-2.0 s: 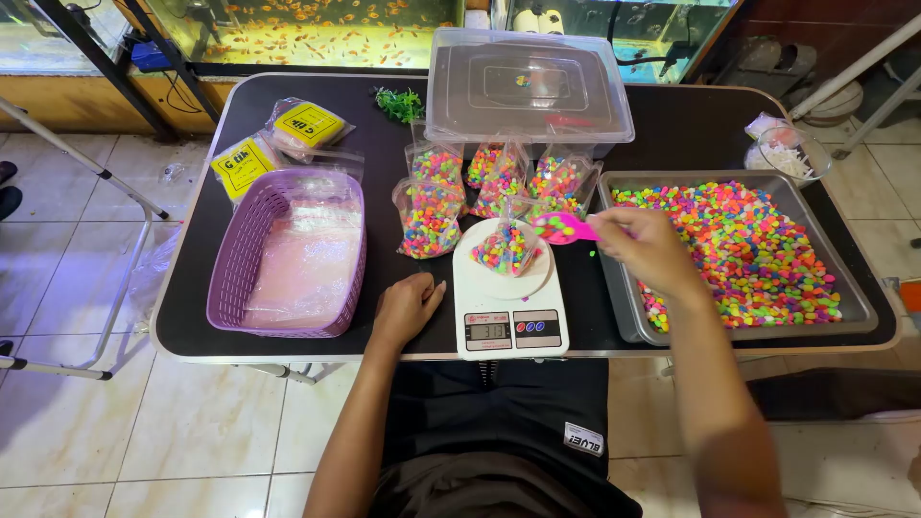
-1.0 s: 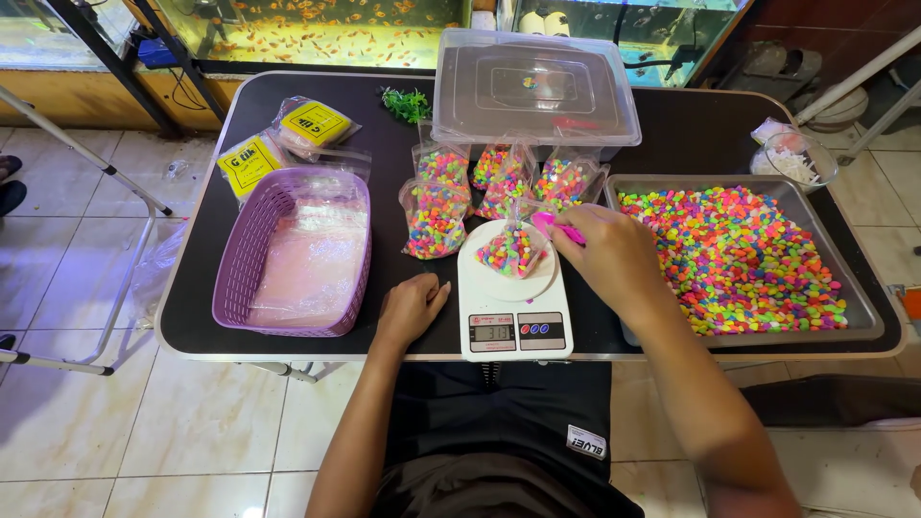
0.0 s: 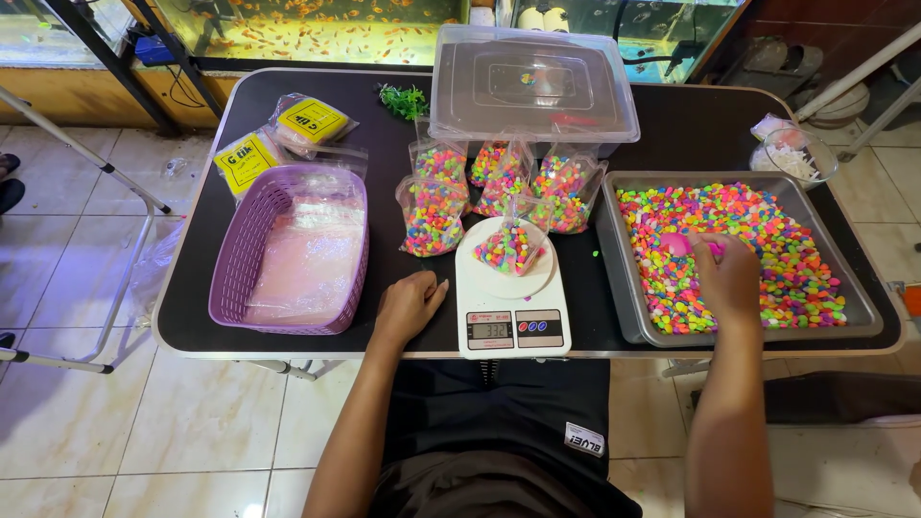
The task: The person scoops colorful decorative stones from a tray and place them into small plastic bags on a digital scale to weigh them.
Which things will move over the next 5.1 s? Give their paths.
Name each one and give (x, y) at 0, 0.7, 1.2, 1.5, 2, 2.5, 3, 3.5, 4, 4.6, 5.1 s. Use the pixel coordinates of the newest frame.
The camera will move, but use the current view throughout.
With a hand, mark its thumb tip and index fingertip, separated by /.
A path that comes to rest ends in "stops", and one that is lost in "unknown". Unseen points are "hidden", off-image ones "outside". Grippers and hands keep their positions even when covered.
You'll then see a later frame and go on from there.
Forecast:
pink plastic scoop: (686, 246) (686, 250) (680, 248) (681, 247) (680, 250) (687, 250) (700, 241) (713, 234) (684, 235) (554, 231) (550, 227)
right hand: (692, 234)/(698, 238) (693, 242)/(698, 244) (686, 251)/(684, 242) (689, 245)/(688, 243) (682, 250)/(677, 252) (690, 246)/(688, 247) (712, 242)/(704, 240) (729, 238)/(719, 242) (700, 239)/(690, 247) (568, 231)/(561, 229) (553, 225)/(551, 226)

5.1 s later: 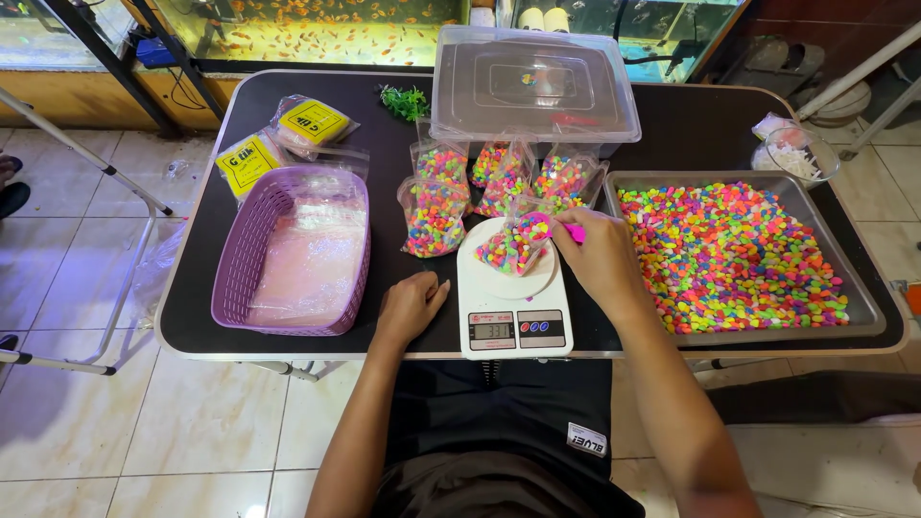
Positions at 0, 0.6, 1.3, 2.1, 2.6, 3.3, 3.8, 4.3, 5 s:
pink plastic scoop: (553, 226) (552, 226) (549, 223) (703, 253) (717, 262) (712, 260) (706, 260) (701, 261) (694, 263)
right hand: (555, 223)/(553, 224) (552, 226)/(548, 224) (558, 229)/(554, 222) (722, 237)/(721, 254) (724, 253)/(728, 255) (727, 256)/(731, 256) (723, 264)/(726, 263) (722, 265)/(720, 295) (708, 264)/(703, 268)

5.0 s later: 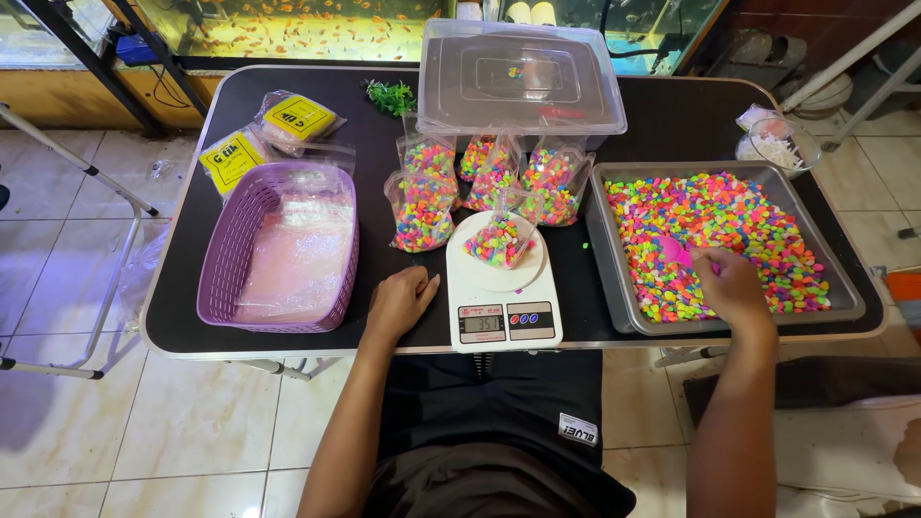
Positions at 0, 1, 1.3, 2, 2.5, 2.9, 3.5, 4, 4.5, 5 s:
pink plastic scoop: (681, 253) (673, 254) (678, 248) (599, 221) (539, 230) (547, 223) (742, 264) (730, 283) (710, 265) (712, 254)
right hand: (694, 253)/(690, 258) (689, 253)/(678, 275) (697, 249)/(715, 281) (627, 216)/(612, 219) (551, 226)/(553, 228) (555, 225)/(558, 227) (761, 250)/(770, 273) (738, 274)/(747, 279) (716, 260)/(714, 268) (732, 247)/(724, 268)

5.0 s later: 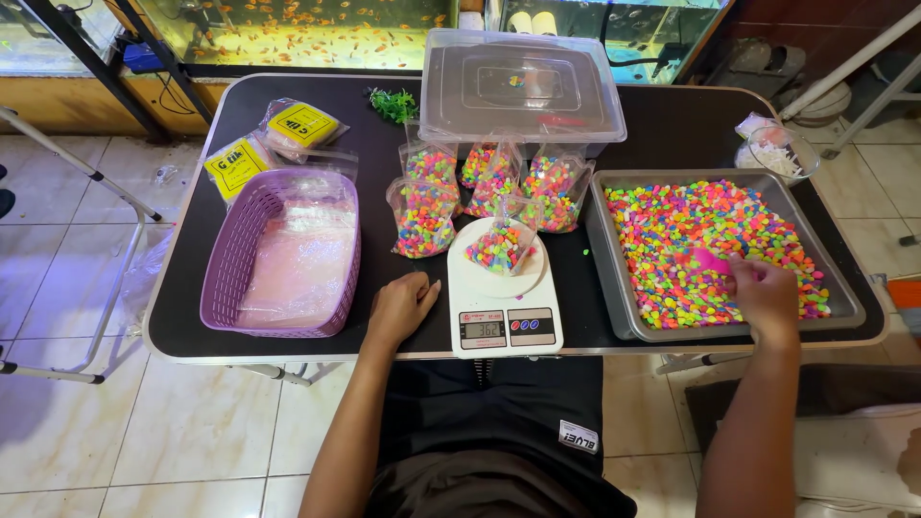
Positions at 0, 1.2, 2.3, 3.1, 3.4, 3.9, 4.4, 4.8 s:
pink plastic scoop: (712, 262) (541, 226) (662, 204) (711, 219) (693, 221) (694, 222) (685, 219) (675, 223)
right hand: (731, 255)/(724, 276) (546, 222)/(551, 230) (657, 202)/(665, 202) (739, 200)/(734, 234) (710, 203)/(702, 222) (713, 208)/(703, 229) (704, 211)/(695, 235) (693, 233)/(687, 243)

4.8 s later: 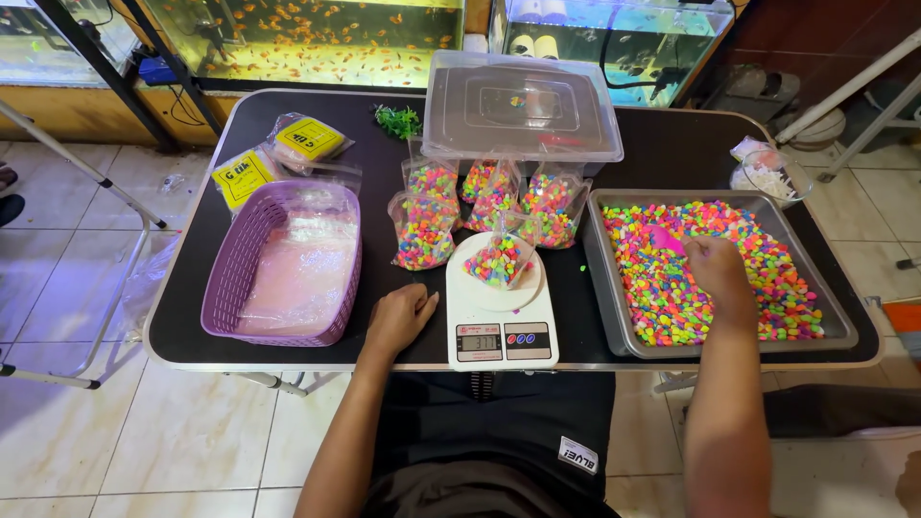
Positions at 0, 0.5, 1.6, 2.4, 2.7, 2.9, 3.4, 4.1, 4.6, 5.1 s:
pink plastic scoop: (671, 240) (670, 248) (678, 221) (555, 229) (534, 237) (530, 235) (560, 229) (651, 254) (731, 292) (748, 305)
right hand: (688, 250)/(682, 260) (682, 246)/(681, 260) (702, 222)/(707, 257) (576, 228)/(572, 242) (545, 237)/(550, 243) (540, 236)/(549, 242) (563, 232)/(569, 238) (666, 248)/(669, 258) (744, 285)/(756, 295) (759, 302)/(769, 313)

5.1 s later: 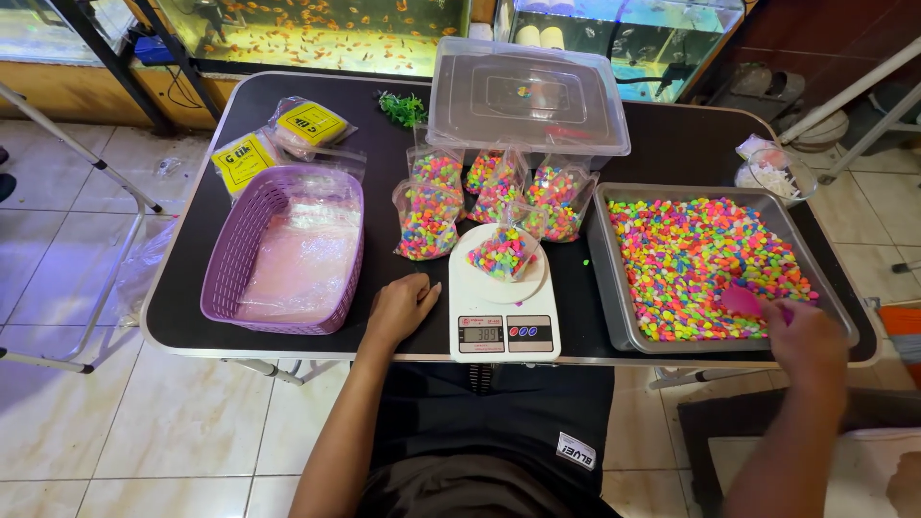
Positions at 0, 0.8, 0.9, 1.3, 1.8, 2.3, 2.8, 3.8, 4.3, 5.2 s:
pink plastic scoop: (750, 304) (686, 254) (680, 254) (674, 243) (679, 255) (694, 245) (697, 246) (686, 255) (696, 234) (545, 230)
right hand: (761, 301)/(769, 313) (688, 251)/(691, 275) (683, 253)/(687, 262) (680, 238)/(679, 246) (688, 248)/(693, 285) (708, 240)/(702, 271) (710, 241)/(706, 275) (698, 248)/(695, 284) (715, 237)/(713, 271) (564, 228)/(558, 229)

